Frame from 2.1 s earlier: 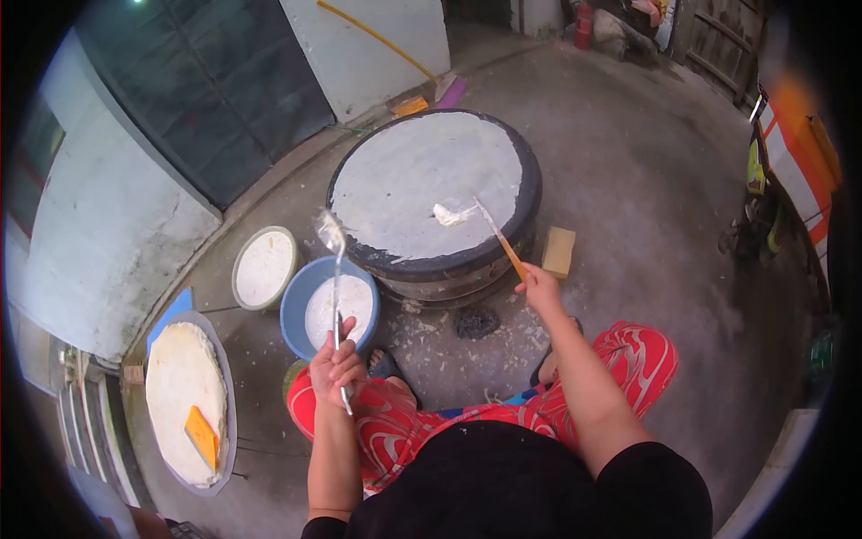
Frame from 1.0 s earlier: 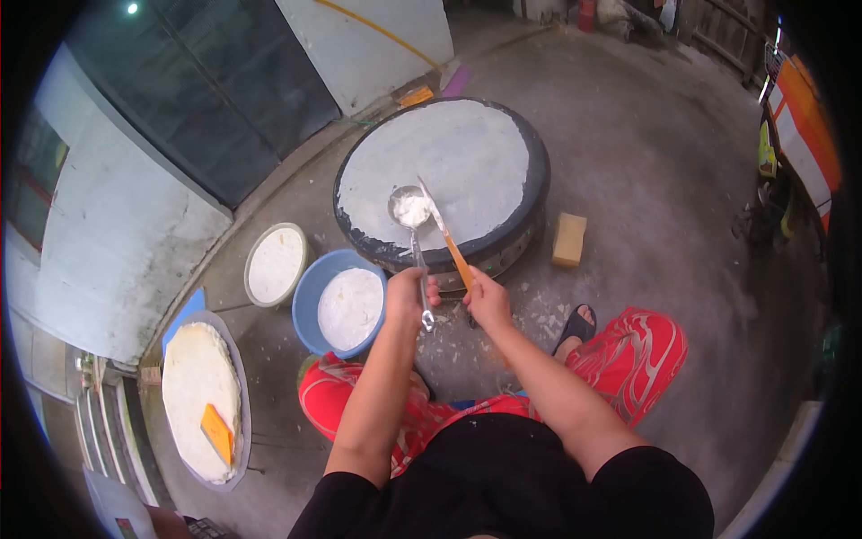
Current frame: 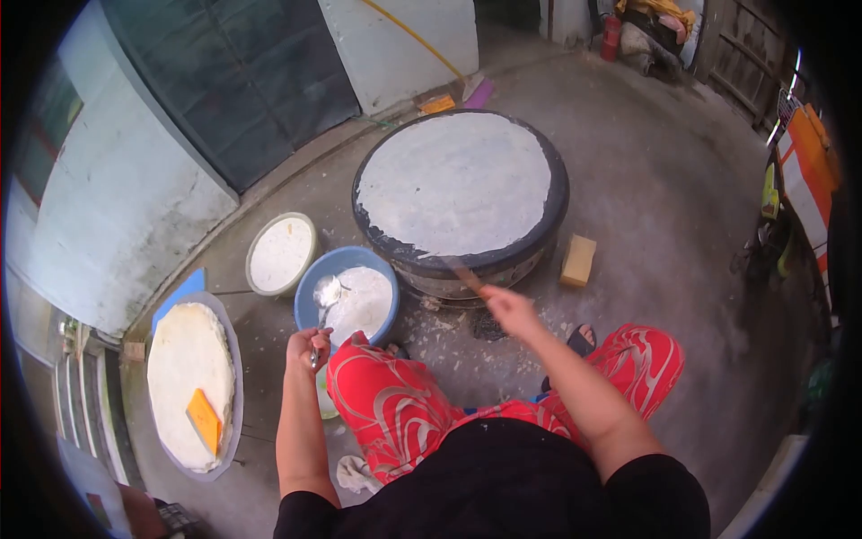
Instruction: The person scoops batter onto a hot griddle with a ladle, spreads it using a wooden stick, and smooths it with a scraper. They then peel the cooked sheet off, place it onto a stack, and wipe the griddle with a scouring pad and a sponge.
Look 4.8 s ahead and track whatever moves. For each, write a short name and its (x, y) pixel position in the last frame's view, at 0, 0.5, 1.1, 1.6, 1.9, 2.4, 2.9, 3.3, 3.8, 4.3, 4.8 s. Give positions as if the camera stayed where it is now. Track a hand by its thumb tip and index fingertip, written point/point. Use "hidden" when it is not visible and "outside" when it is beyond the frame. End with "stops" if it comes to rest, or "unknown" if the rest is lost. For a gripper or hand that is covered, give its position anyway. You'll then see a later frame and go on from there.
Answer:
metal ladle: (323, 315) (350, 330) stops
long wooden spreading stick: (465, 276) (479, 277) (538, 307) (508, 290) (491, 297) (509, 266) (464, 254) (445, 214) (445, 193) (415, 183) (429, 194)
left hand: (316, 327)/(328, 328) (309, 331)/(311, 331) (396, 257)/(401, 252) (396, 264)/(402, 263) (399, 266)/(405, 263) (390, 269)/(396, 265) (390, 271)/(395, 267) (400, 272)/(406, 268) (408, 272)/(410, 266) (413, 270)/(415, 264) (418, 271)/(421, 264)
right hand: (494, 300)/(489, 292) (500, 320)/(496, 281) (548, 354)/(552, 324) (532, 354)/(530, 332) (540, 354)/(536, 334) (528, 329)/(530, 297) (504, 302)/(500, 284) (473, 252)/(471, 237) (466, 215)/(462, 207) (444, 210)/(440, 204) (456, 216)/(450, 207)

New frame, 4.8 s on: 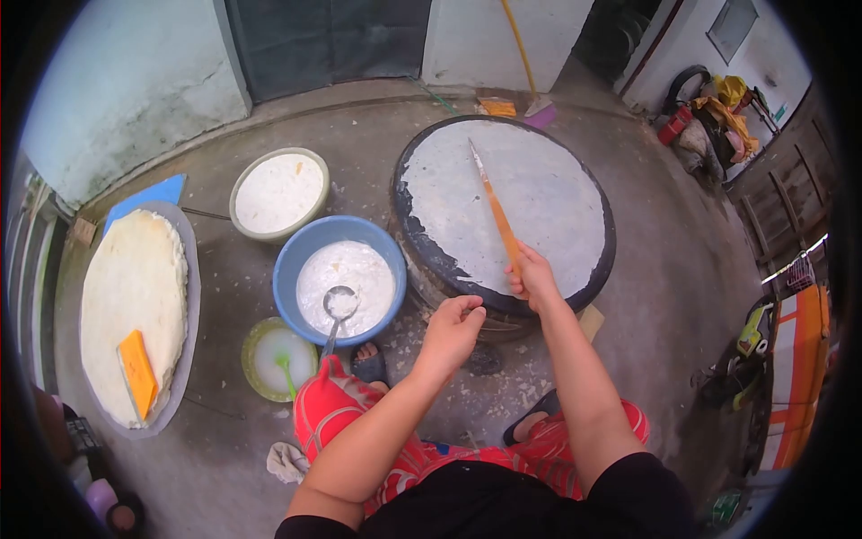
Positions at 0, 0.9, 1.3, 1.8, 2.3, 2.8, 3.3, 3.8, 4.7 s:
long wooden spreading stick: (500, 216) (509, 243) (497, 242) (496, 242) (504, 287) (569, 274) (565, 240) (571, 212) (385, 291)
right hand: (521, 254)/(514, 239) (530, 295)/(525, 277) (514, 304)/(514, 285) (512, 312)/(513, 288) (535, 347)/(529, 330) (580, 320)/(572, 305) (576, 269)/(566, 258) (574, 253)/(577, 253) (401, 329)/(398, 314)

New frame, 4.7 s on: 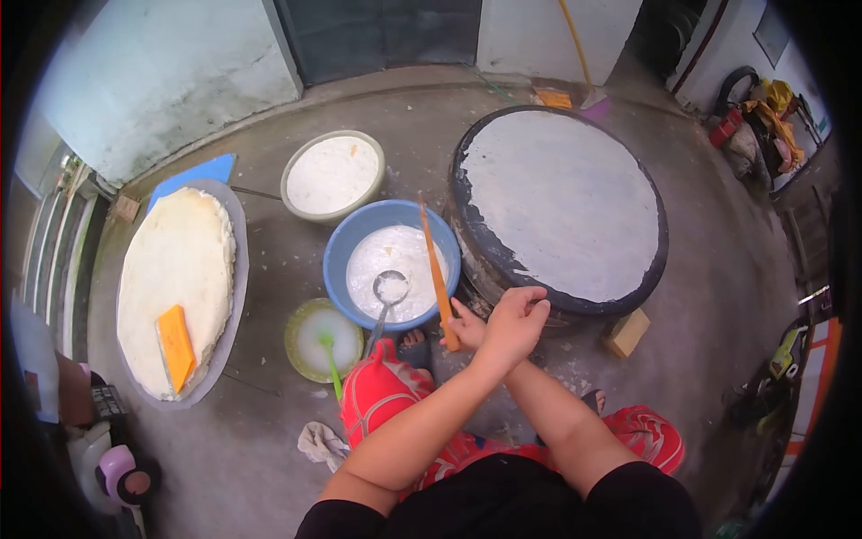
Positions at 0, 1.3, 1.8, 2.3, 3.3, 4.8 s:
orange scraper with metal blade: (174, 349) hidden hidden (165, 274) (669, 284) hidden

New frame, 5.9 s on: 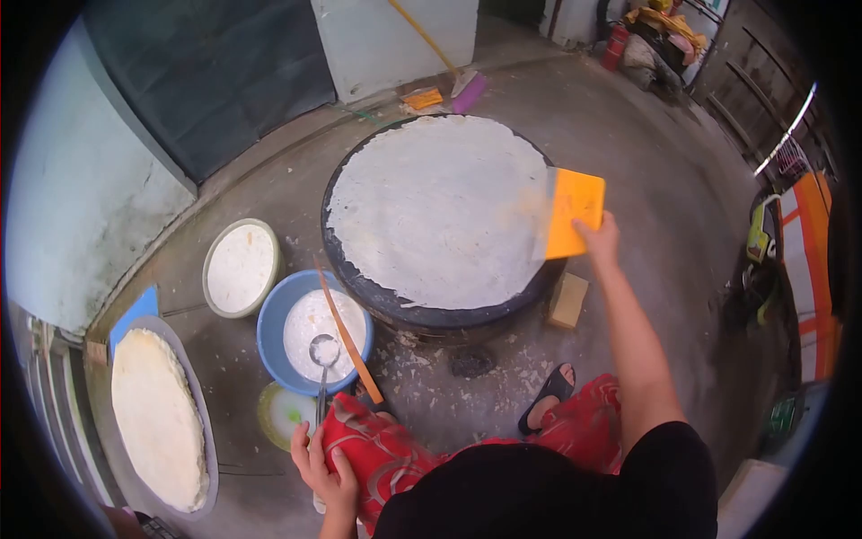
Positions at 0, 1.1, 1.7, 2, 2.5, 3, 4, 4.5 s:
orange scraper with metal blade: (570, 213) (488, 404) (474, 313) (446, 297) (544, 221) (617, 282) (608, 293) (516, 312)
thin round pancake sheet: (440, 212) (445, 207) (447, 193) (450, 187) (461, 157) (458, 207) (446, 230) (351, 261)
left hand: (334, 451)/(321, 432) (452, 319)/(463, 293) (446, 248)/(442, 249) (451, 223)/(448, 223) (466, 190)/(468, 182) (411, 299)/(402, 285) (370, 291)/(365, 293) (265, 214)/(262, 211)
right hand: (574, 224)/(584, 217) (539, 412)/(533, 403) (501, 324)/(496, 316) (471, 303)/(470, 297) (562, 238)/(558, 232) (619, 294)/(623, 283) (630, 297)/(617, 272) (528, 247)/(532, 207)

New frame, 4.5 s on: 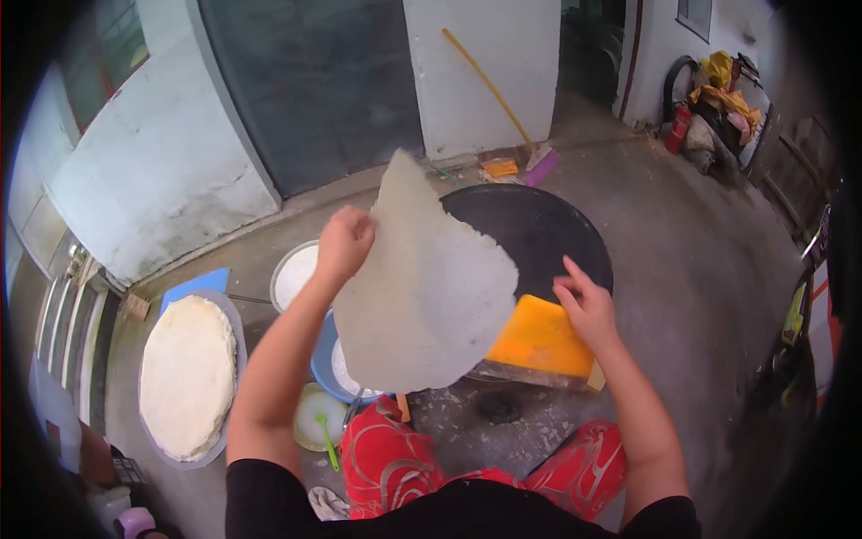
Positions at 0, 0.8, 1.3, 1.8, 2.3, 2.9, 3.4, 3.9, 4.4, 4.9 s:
orange scraper with metal blade: (541, 342) (258, 242) (308, 384) (412, 338) (265, 351) (212, 361) stops
thin round pancake sheet: (420, 286) (199, 257) (184, 378) stops
steel wool scouring pad: (497, 407) (497, 407) (497, 407) (497, 407) (497, 407) (497, 407) (497, 407) (497, 409) (484, 403) (590, 244)
left hand: (367, 229)/(365, 226) (101, 279)/(99, 270) (177, 447)/(171, 440) (188, 452)/(183, 444) (257, 395)/(264, 387) (219, 391)/(224, 386) (298, 453)/(290, 434) (341, 453)/(322, 426) (356, 441)/(335, 418) (368, 414)/(356, 394)
right hand: (559, 292)/(567, 262) (186, 205)/(185, 201) (257, 344)/(244, 327) (420, 293)/(422, 295) (269, 371)/(271, 360) (407, 391)/(415, 384) (412, 404)/(425, 395) (493, 429)/(495, 423) (498, 403)/(490, 390) (584, 249)/(583, 241)

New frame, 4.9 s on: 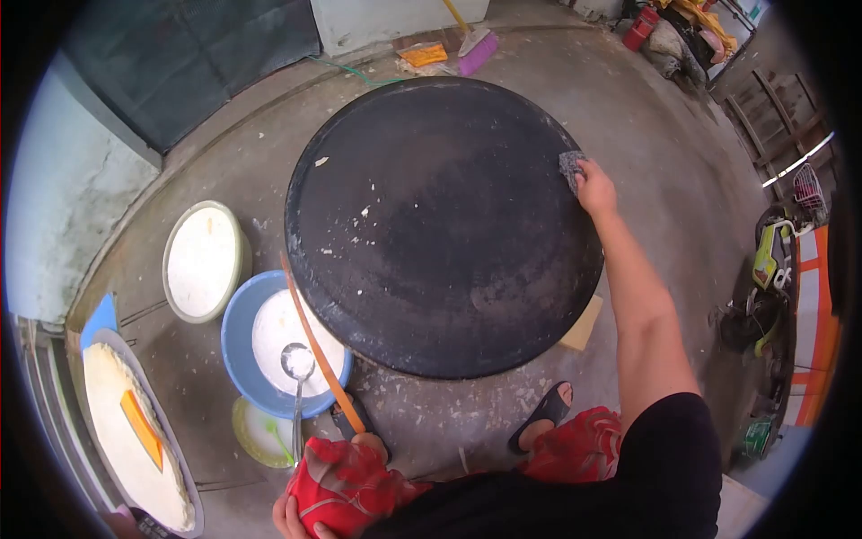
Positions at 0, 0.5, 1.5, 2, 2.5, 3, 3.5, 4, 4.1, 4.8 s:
steel wool scouring pad: (572, 168) (497, 115) (336, 133) (452, 137) (560, 153) (477, 421) (477, 395) (477, 395) (477, 395) hidden
tan rectangular sponge pad: (583, 323) (583, 323) (583, 323) (583, 323) (583, 323) (583, 323) (587, 312) (599, 255) (590, 241) (594, 199)
left hand: (319, 522)/(291, 498) (304, 481)/(279, 457) (304, 458)/(281, 436) unknown
right hand: (568, 180)/(565, 166) (494, 129)/(491, 117) (312, 153)/(307, 147) unknown

